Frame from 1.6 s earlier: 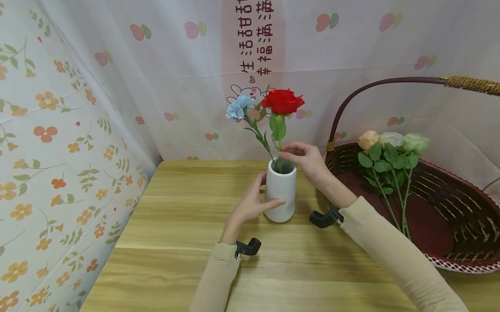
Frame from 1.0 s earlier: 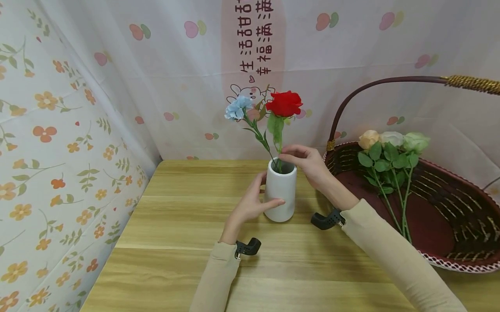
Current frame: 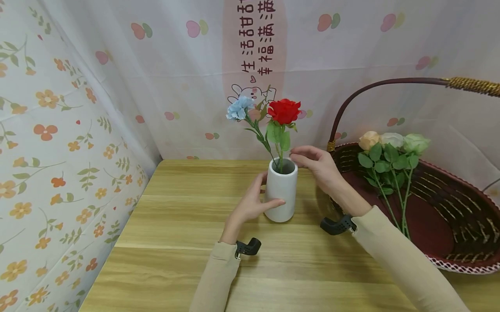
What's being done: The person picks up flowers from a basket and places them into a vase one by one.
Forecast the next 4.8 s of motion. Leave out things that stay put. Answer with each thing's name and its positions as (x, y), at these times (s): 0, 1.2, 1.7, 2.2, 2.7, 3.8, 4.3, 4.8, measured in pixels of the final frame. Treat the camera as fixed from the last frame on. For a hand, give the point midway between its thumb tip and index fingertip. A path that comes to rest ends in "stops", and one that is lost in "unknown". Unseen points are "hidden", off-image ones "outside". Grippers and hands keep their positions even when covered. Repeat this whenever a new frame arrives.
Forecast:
right hand: (295, 154) (337, 137) (366, 124) (387, 124) (405, 132) (430, 152) (427, 161) (417, 169)

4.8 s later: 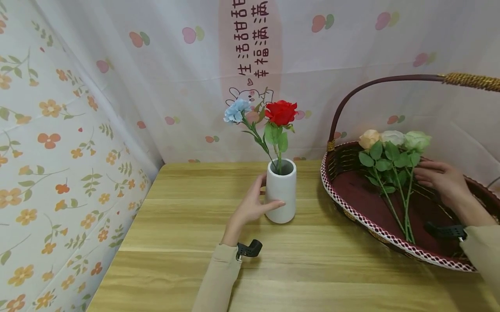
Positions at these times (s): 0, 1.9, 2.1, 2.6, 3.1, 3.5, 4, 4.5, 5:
pale green rose: (413, 161) (432, 138) (437, 134) (436, 128) (420, 125) (402, 129) (381, 136) (357, 133) (345, 110)
right hand: (418, 167) (427, 151) (432, 147) (431, 141) (417, 142) (402, 146) (382, 155) (362, 153) (353, 134)

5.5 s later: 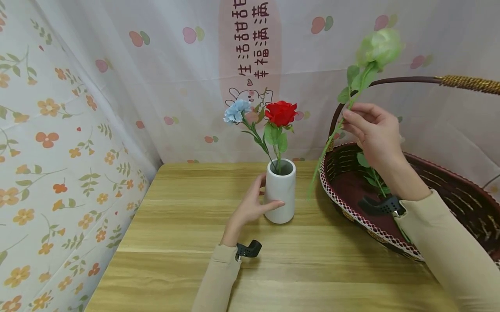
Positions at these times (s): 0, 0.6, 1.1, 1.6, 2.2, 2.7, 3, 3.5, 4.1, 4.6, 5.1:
pale green rose: (360, 84) (368, 73) (354, 80) (334, 89) (331, 90) (317, 101) (310, 108) (303, 115) (297, 122) (293, 128) (290, 132)
right hand: (352, 110) (350, 98) (335, 107) (322, 115) (319, 115) (307, 129) (302, 135) (297, 142) (293, 149) (290, 153) (289, 157)

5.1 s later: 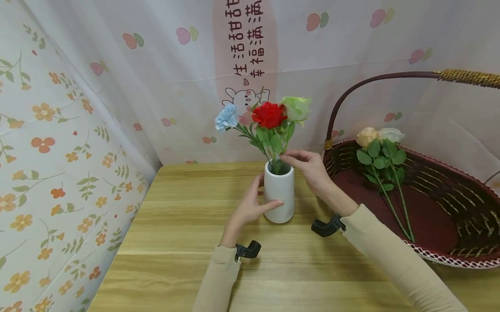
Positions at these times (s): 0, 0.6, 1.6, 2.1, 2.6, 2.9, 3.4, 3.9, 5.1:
right hand: (286, 156) (288, 156) (309, 152) (330, 142) (361, 133) (379, 131) (398, 136) (410, 147) (402, 173)

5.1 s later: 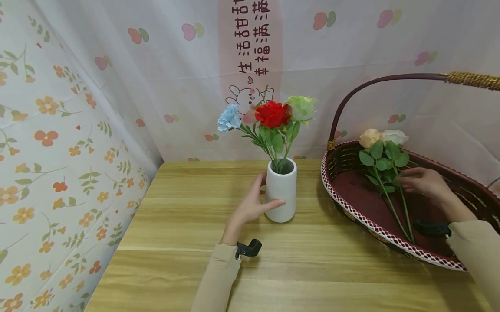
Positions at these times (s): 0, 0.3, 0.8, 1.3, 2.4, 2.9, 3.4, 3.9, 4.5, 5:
white rose: (394, 155) (394, 155) (395, 154) (396, 149) (423, 121) (410, 115) (396, 118) (375, 128) (352, 127) (363, 92)
right hand: (404, 175) (402, 179) (403, 182) (404, 174) (420, 141) (409, 136) (391, 141) (372, 152) (354, 153) (354, 123)

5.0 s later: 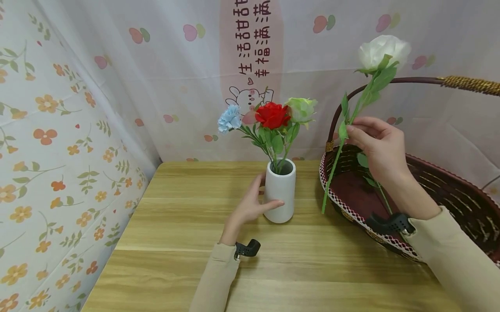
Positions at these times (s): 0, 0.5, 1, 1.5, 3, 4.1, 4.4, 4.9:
white rose: (366, 93) (373, 76) (379, 65) (371, 70) (323, 117) (311, 129) stops
right hand: (353, 125) (354, 106) (352, 95) (341, 100) (304, 145) (295, 157) stops

